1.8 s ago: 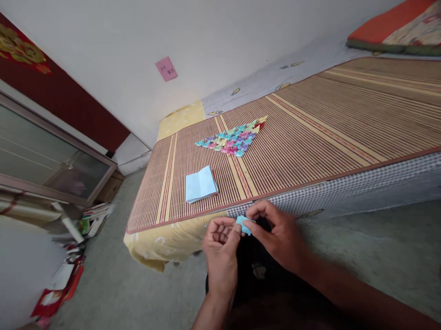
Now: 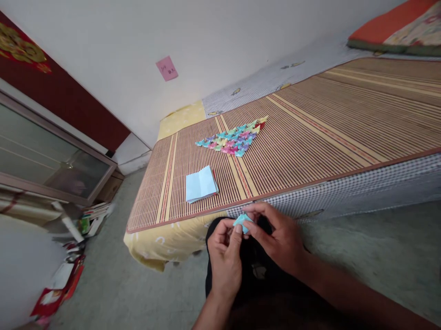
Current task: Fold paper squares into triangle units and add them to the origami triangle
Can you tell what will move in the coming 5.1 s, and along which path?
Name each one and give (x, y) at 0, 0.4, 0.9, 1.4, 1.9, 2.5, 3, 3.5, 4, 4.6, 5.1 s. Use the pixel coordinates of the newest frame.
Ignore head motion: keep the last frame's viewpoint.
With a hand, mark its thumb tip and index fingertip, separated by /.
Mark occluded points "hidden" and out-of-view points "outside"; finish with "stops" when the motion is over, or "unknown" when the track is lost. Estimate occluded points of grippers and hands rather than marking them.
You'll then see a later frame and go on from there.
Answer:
small folded light blue origami unit: (243, 222) (242, 223) (240, 224) (240, 233) (239, 225) (240, 222) (241, 221) (237, 225) (239, 221) (240, 224) (240, 226)
left hand: (240, 224)/(245, 231) (243, 223)/(244, 229) (239, 224)/(236, 229) (238, 225)/(237, 235) (236, 226)/(233, 235) (239, 225)/(238, 232) (238, 223)/(242, 233) (237, 226)/(241, 231) (234, 220)/(233, 217) (238, 221)/(236, 225) (232, 221)/(236, 225)
right hand: (248, 220)/(245, 217) (246, 219)/(247, 228) (243, 222)/(244, 226) (241, 231)/(244, 235) (244, 226)/(239, 225) (246, 224)/(250, 229) (245, 222)/(247, 219) (242, 223)/(244, 232) (246, 222)/(243, 225) (248, 222)/(240, 222) (250, 225)/(243, 230)

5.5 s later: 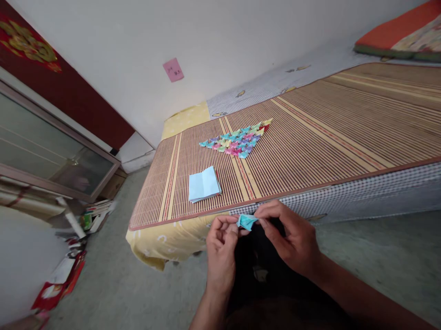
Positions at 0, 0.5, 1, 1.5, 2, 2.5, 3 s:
small folded light blue origami unit: (247, 221) (243, 224) (243, 223) (243, 228) stops
left hand: (237, 221)/(236, 221) (234, 217)/(242, 213) (236, 220)/(246, 211) (238, 218)/(248, 216) (232, 216)/(244, 212) stops
right hand: (264, 219)/(258, 221) (255, 224)/(248, 222) (248, 225)/(243, 224) (249, 228)/(243, 230) (256, 219)/(246, 217) (247, 228)/(243, 231) (255, 219)/(247, 221)

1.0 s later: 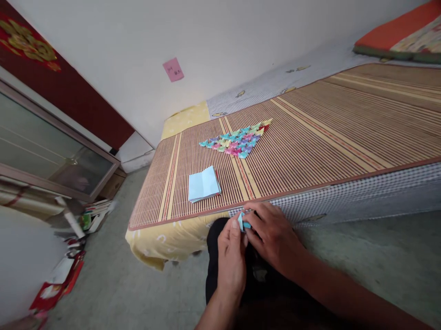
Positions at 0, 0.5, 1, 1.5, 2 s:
right hand: (248, 225)/(243, 223) (249, 228)/(243, 230) (256, 219)/(246, 217) (247, 228)/(242, 231) (255, 219)/(247, 221)

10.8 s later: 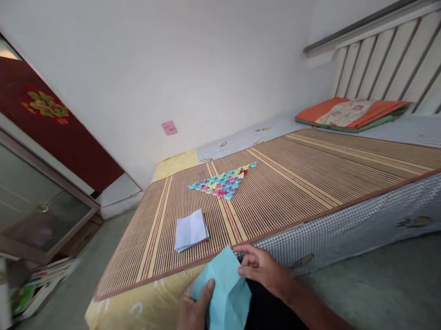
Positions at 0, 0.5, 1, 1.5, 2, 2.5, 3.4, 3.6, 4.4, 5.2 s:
light blue paper square: (224, 290) (237, 282) (240, 284) (234, 266) (223, 259) (219, 265) (223, 277) (222, 275) (225, 287) (219, 272)
left hand: (214, 275)/(217, 272) (212, 280)/(218, 270) (218, 282)/(223, 285) (210, 282)/(209, 290) (201, 279)/(198, 286) (199, 280)/(186, 270) (206, 282)/(200, 271) (206, 281)/(200, 269) (202, 281)/(198, 261) (211, 283)/(204, 283)
right hand: (237, 272)/(232, 256) (244, 259)/(254, 267) (246, 252)/(252, 258) (250, 245)/(250, 244) (247, 258)/(248, 255) (241, 268)/(252, 273) (236, 288)/(222, 270) (237, 291)/(223, 269) (232, 304)/(224, 296) (235, 293)/(241, 293)

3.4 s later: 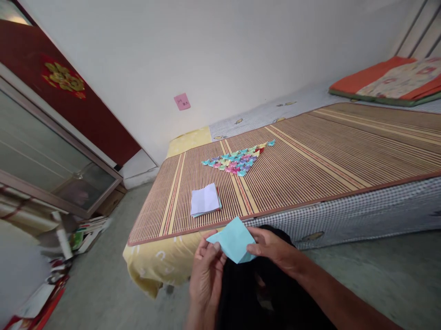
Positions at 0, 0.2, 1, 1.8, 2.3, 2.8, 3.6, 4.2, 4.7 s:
light blue paper square: (233, 240) (232, 239) (234, 247) (229, 236) (225, 236) (236, 240) (245, 244) stops
left hand: (219, 241)/(213, 233) (219, 241)/(213, 231) (215, 241)/(211, 226) (223, 242)/(217, 243) (224, 244)/(217, 243) (233, 244)/(228, 249) (238, 244)/(234, 243) (242, 245)/(239, 250) (245, 245)/(243, 243)
right hand: (247, 248)/(233, 234) (248, 250)/(234, 233) (243, 259)/(235, 253) (246, 252)/(250, 253) (251, 243)/(249, 240) (246, 224)/(251, 238) (250, 227)/(261, 234) (251, 236)/(263, 241) (253, 235)/(261, 238)

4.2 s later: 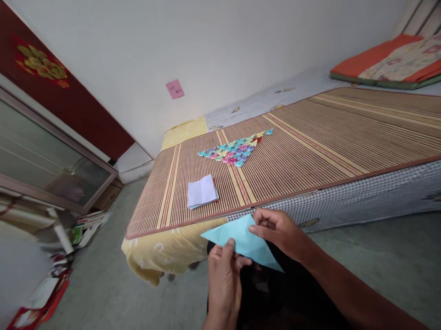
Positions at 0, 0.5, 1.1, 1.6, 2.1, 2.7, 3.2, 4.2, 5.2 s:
light blue paper square: (243, 239) (241, 238) (238, 235) (238, 237) (238, 239) (239, 240) (242, 241) (241, 241) (247, 269)
left hand: (239, 235)/(236, 240) (242, 235)/(240, 233) (244, 234)/(239, 236) (240, 234)/(224, 218) (236, 234)/(223, 218) (240, 234)/(223, 217) (228, 238)/(228, 239) (244, 250)/(239, 250) (251, 249)/(248, 255)
right hand: (248, 227)/(259, 230) (249, 226)/(258, 228) (252, 223)/(257, 228) (252, 223)/(258, 231) (251, 224)/(260, 233) (249, 221)/(256, 232) (255, 218)/(257, 228) (253, 217)/(257, 228) (241, 242)/(249, 249)

